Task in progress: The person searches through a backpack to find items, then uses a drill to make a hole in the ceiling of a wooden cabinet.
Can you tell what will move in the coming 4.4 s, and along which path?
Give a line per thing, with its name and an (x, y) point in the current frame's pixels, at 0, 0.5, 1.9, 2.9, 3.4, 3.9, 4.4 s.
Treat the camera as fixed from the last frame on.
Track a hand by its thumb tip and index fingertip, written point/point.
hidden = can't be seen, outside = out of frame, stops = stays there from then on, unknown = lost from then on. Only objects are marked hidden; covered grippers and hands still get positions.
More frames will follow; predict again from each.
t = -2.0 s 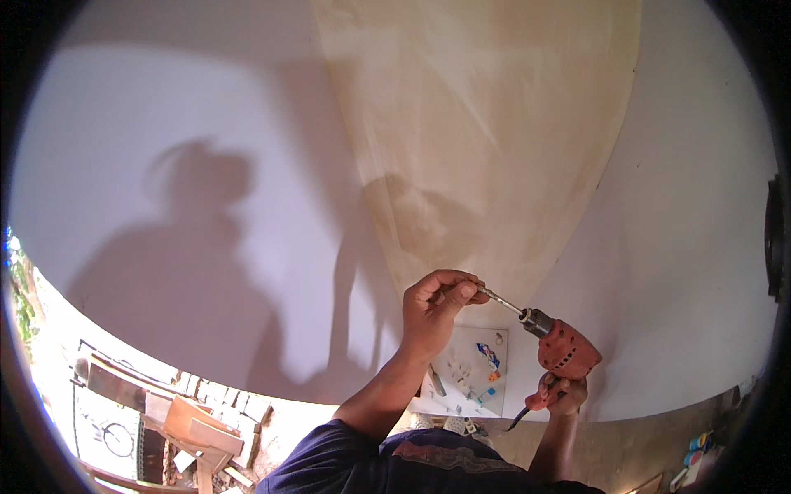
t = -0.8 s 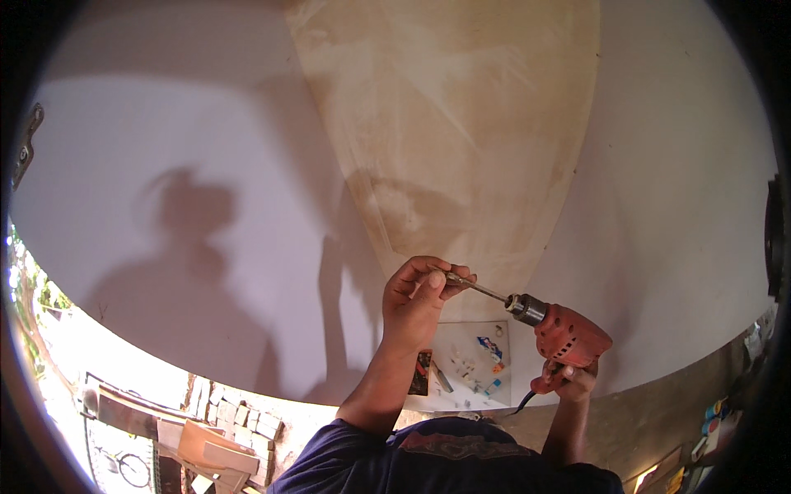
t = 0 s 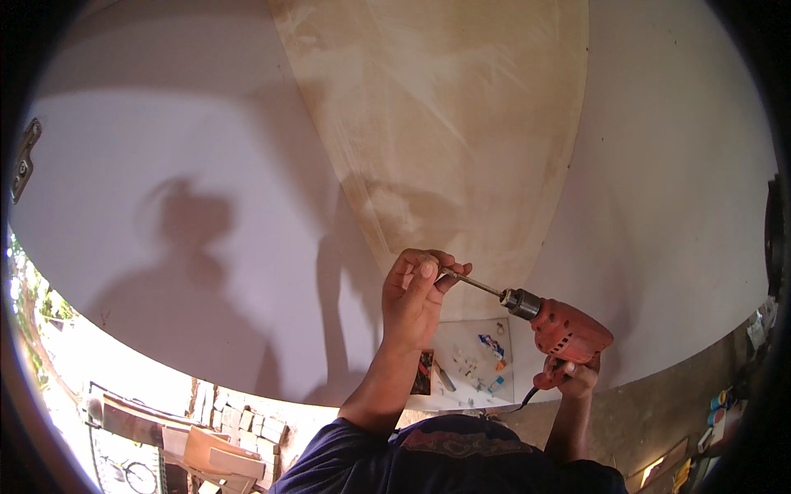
red corded electric drill: (565, 331) (567, 331) (509, 426) (508, 427) (508, 424) (506, 423) (543, 364)
left hand: (426, 265)/(433, 263) (419, 264)/(430, 261) (458, 357)/(453, 356) (445, 355)/(443, 354) (443, 379)/(440, 377) (453, 373)/(450, 373) (454, 304)/(460, 299)
right hand: (569, 366)/(568, 329) (570, 365)/(567, 332) (518, 441)/(508, 438) (517, 441)/(506, 440) (517, 439)/(507, 438) (516, 437)/(506, 437) (558, 386)/(544, 381)

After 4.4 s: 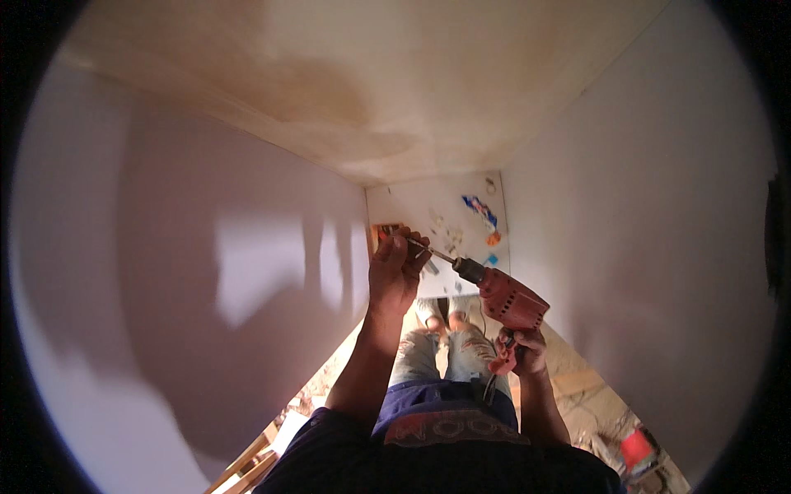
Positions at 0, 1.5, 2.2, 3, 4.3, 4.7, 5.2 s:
red corded electric drill: (509, 300) (532, 439) hidden hidden hidden hidden hidden
left hand: (398, 240)/(406, 232) outside/(286, 476) outside outside outside unknown
right hand: (521, 332)/(509, 318) (517, 459)/(543, 419) unknown

